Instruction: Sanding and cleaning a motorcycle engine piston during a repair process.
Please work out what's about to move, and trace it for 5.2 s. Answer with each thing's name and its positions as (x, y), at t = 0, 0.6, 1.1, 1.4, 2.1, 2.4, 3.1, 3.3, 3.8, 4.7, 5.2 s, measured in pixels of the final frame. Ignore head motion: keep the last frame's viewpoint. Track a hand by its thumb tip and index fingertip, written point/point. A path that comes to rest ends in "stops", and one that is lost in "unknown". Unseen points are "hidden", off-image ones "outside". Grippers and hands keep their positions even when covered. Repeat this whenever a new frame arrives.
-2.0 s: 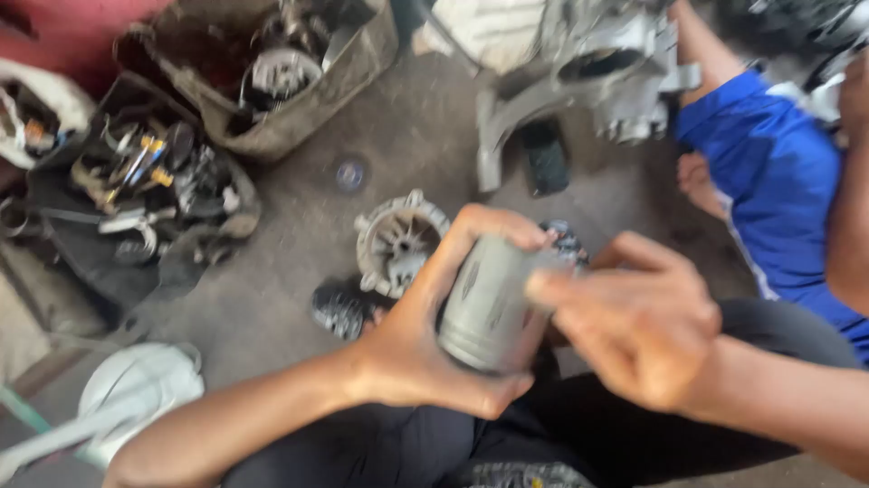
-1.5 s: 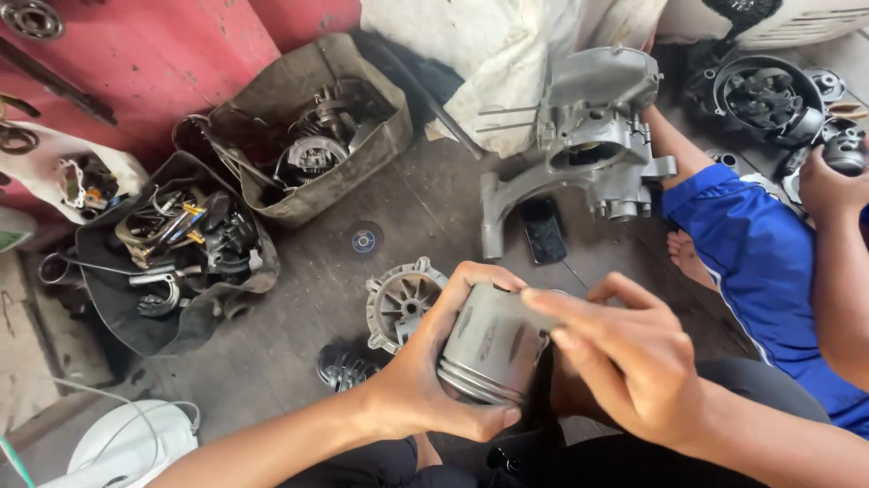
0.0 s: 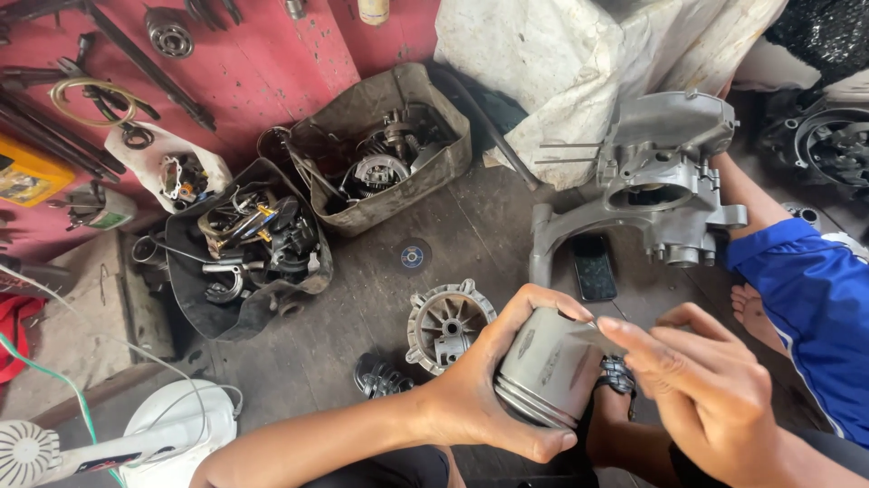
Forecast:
silver engine piston: (550, 369) (551, 369) (549, 362) (548, 360) (544, 372) (535, 375) (518, 371) (512, 358) (483, 357) (446, 362) (448, 369)
small strip of sandpaper: (589, 336) (574, 358) (563, 356) (569, 346) hidden hidden hidden hidden hidden hidden hidden
left hand: (558, 438)/(580, 322) (563, 437)/(580, 321) (562, 428)/(578, 319) (563, 429)/(578, 317) (554, 432)/(570, 325) (537, 432)/(563, 332) (531, 424)/(532, 320) (524, 413)/(533, 315) (506, 427)/(495, 317) (440, 350)/(459, 318) (451, 333)/(463, 316)
right hand: (631, 369)/(607, 322) (618, 382)/(588, 354) (602, 388)/(579, 345) (616, 383)/(585, 335) (572, 411)/(546, 374) (573, 402)/(541, 382) (591, 353)/(566, 333) (578, 395)/(561, 385) (570, 395)/(547, 374) (572, 353)/(556, 340) (561, 355)/(560, 349)

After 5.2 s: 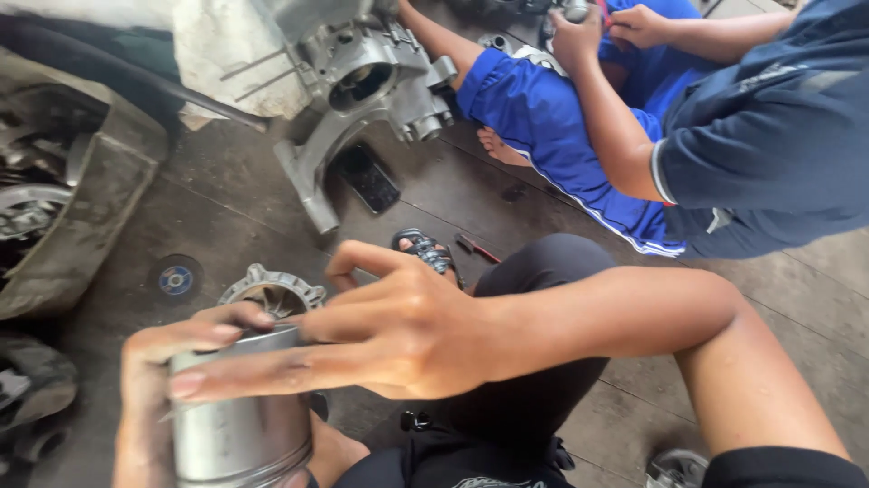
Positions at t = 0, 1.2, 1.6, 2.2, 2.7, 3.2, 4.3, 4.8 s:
silver engine piston: (242, 415) (277, 367) (281, 366) (266, 372) (278, 370) (291, 364) (275, 398) (289, 392)
left hand: (223, 374)/(223, 348) (335, 429)/(276, 299) (336, 424)/(281, 296) (327, 432)/(270, 301) (330, 434)/(291, 298) (336, 424)/(298, 294) (340, 444)/(271, 324) (336, 447)/(288, 317)
right hand: (309, 355)/(285, 364) (354, 314)/(308, 302) (360, 334)/(307, 341) (375, 331)/(343, 336) (369, 324)/(316, 293) (358, 337)/(303, 334) (312, 359)/(232, 369) (323, 363)/(266, 362)

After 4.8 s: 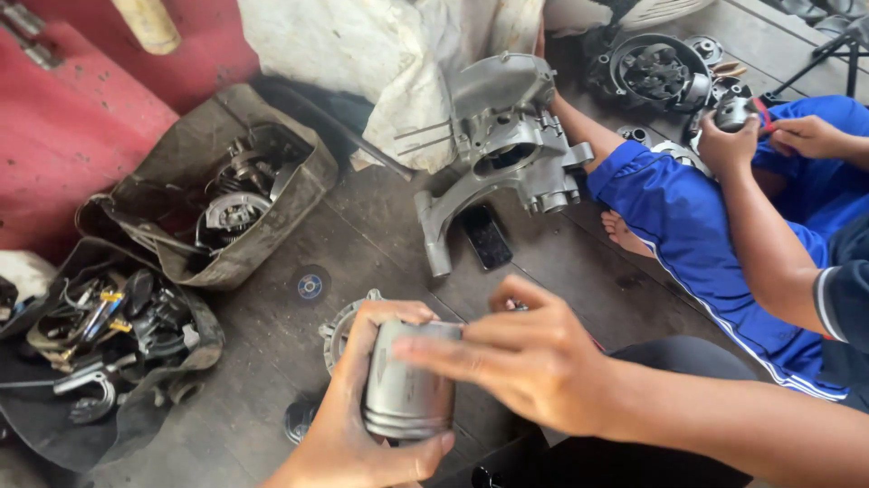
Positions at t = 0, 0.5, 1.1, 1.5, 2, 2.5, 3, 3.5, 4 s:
silver engine piston: (411, 380) (396, 371) (396, 366) (403, 372) (401, 401) (401, 407) (403, 409) (402, 381) (398, 374)
small strip of sandpaper: hidden hidden hidden hidden (500, 317) (511, 324) (511, 337) (443, 389) (444, 385)
left hand: (437, 439)/(424, 319) (430, 435)/(410, 314) (428, 426)/(411, 310) (432, 441)/(415, 316) (420, 479)/(418, 341) (418, 487)/(420, 348) outside/(424, 351) (433, 452)/(417, 324) (429, 445)/(413, 318)
right hand: (444, 363)/(407, 348) (441, 363)/(404, 350) (457, 351)/(413, 322) (481, 371)/(478, 377) (523, 340)/(490, 277) (534, 344)/(504, 284) (534, 354)/(500, 296) (480, 385)/(449, 377) (478, 379)/(446, 371)

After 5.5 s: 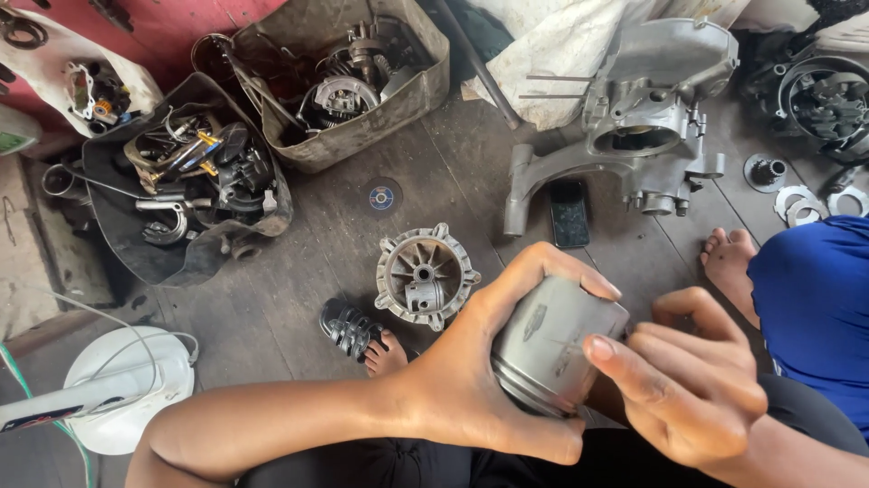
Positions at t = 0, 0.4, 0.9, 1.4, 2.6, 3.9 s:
silver engine piston: (557, 344) (555, 337) (548, 310) (548, 309) (572, 381) (495, 356)
small strip of sandpaper: (584, 352) (596, 316) (571, 296) (576, 286) (737, 238) (612, 360)
left hand: (571, 429)/(602, 298) (576, 425)/(602, 289) (574, 390)/(582, 266) (570, 387)/(586, 261) (571, 476)/(616, 327) (542, 409)/(470, 278)
right hand: (601, 347)/(587, 339) (614, 324)/(607, 304) (605, 307)/(586, 284) (615, 301)/(594, 271) (733, 272)/(728, 180) (638, 346)/(648, 333)

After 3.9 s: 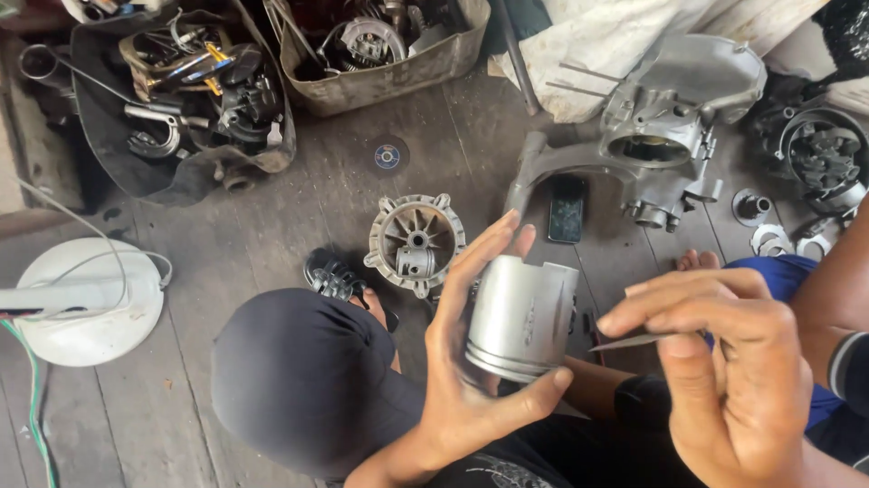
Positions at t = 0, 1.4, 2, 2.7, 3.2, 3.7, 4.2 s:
silver engine piston: (523, 319) (490, 275) (534, 290) (529, 289) (525, 293) (527, 290) (529, 296)
small strip of sandpaper: (635, 340) (494, 315) (591, 338) (573, 324) (547, 335) (542, 335) (563, 303)
left hand: (564, 378)/(508, 236) (526, 310)/(482, 216) (563, 336)/(533, 234) (554, 337)/(523, 215) (545, 337)/(510, 208) (550, 338)/(520, 211) (552, 346)/(525, 215)
right hand: (665, 330)/(680, 318) (532, 331)/(520, 308) (611, 347)/(619, 324) (596, 343)/(591, 309) (572, 347)/(568, 320) (564, 346)/(557, 329) (582, 314)/(582, 288)

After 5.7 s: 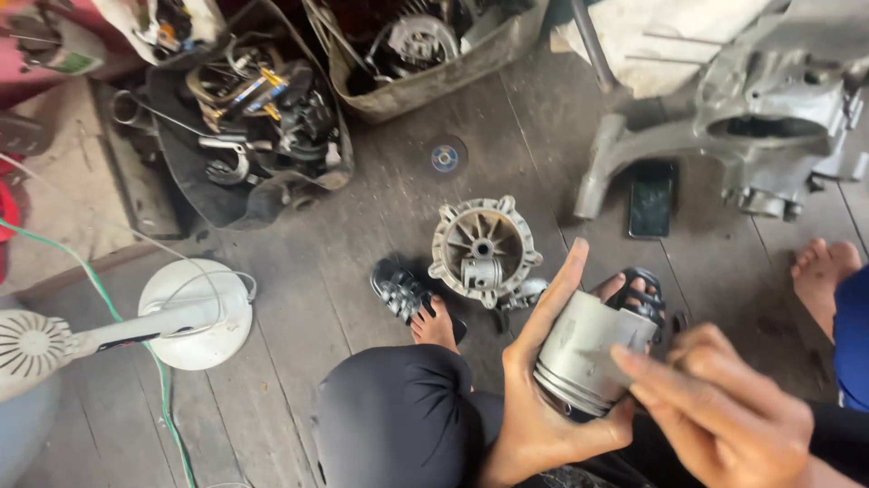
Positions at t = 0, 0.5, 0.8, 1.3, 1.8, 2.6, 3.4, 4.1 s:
silver engine piston: (591, 355) (579, 357) (573, 360) (564, 371) (571, 368) (583, 354) (603, 353) (605, 355)
small strip of sandpaper: (606, 361) (591, 345) (596, 336) (604, 328) (605, 320) (600, 320) (604, 340) (598, 350)
left hand: (629, 417)/(581, 254) (609, 413)/(571, 258) (610, 399)/(559, 271) (596, 390)/(549, 280) (616, 399)/(561, 275) (618, 408)/(574, 254) (637, 410)/(592, 254) (635, 415)/(589, 255)
right hand: (638, 383)/(630, 348) (632, 366)/(604, 339) (632, 365)/(611, 333) (636, 348)/(623, 324) (655, 327)/(623, 303) (642, 346)/(624, 306) (638, 359)/(623, 328) (650, 349)/(617, 337)

